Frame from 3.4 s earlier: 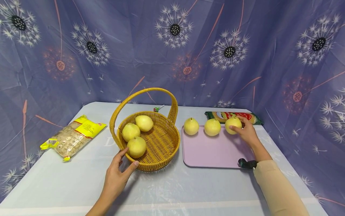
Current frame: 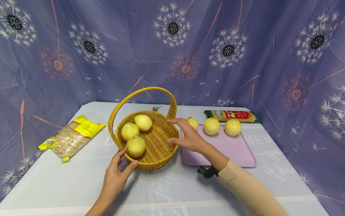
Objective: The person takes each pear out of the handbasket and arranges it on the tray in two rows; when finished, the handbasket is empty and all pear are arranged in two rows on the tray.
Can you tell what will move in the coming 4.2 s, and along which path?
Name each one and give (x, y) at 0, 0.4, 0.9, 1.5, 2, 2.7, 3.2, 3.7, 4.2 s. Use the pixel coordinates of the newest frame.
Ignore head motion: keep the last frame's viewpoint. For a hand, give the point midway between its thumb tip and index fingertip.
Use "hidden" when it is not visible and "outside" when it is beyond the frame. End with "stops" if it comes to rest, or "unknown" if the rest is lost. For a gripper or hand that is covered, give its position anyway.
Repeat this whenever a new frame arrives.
right hand: (167, 132) (152, 136) (143, 138) (135, 142) (132, 144) (134, 145) (137, 145) (138, 147) (139, 142)

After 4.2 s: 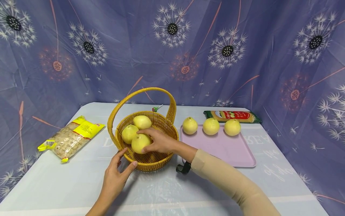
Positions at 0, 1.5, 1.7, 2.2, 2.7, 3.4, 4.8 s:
yellow pear: (141, 143) (168, 130) (174, 131) (185, 132) (192, 138) (193, 146) (192, 148)
right hand: (138, 143) (169, 129) (175, 129) (186, 131) (193, 136) (194, 144) (193, 145)

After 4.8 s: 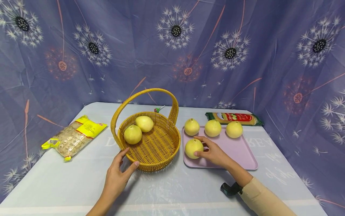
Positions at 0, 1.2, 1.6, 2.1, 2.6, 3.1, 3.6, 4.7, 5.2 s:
right hand: (194, 146) (181, 133) (166, 129) (150, 125) (139, 122) (134, 119) (129, 120) (127, 135) (128, 139)

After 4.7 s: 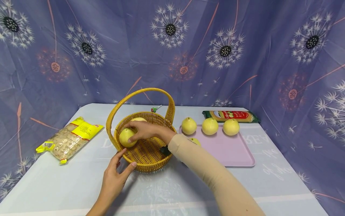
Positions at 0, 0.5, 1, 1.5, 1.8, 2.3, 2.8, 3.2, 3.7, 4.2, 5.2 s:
yellow pear: (128, 137) (130, 142) (129, 142) (129, 142) (129, 139) (132, 132) (141, 128) (151, 126) (169, 126) (190, 128) (212, 136)
right hand: (124, 135) (125, 140) (124, 141) (124, 141) (125, 138) (128, 130) (138, 125) (149, 123) (168, 123) (191, 124) (213, 134)

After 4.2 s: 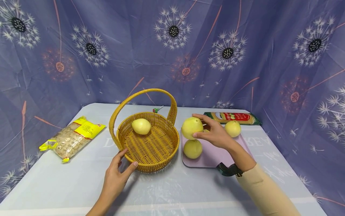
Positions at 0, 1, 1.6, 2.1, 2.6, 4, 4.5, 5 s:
yellow pear: (192, 128) (213, 138) (215, 143) (215, 145) stops
right hand: (193, 125) (215, 135) (217, 140) (217, 143) (217, 144) (216, 140) (205, 135) (188, 129)

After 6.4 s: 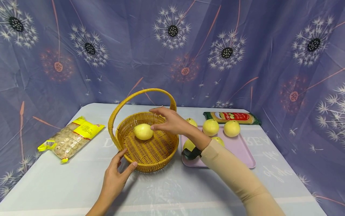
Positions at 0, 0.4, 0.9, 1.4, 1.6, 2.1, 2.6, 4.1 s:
right hand: (149, 119) (141, 116) (136, 115) (135, 117) (135, 119) (135, 124) (136, 130) (137, 132)

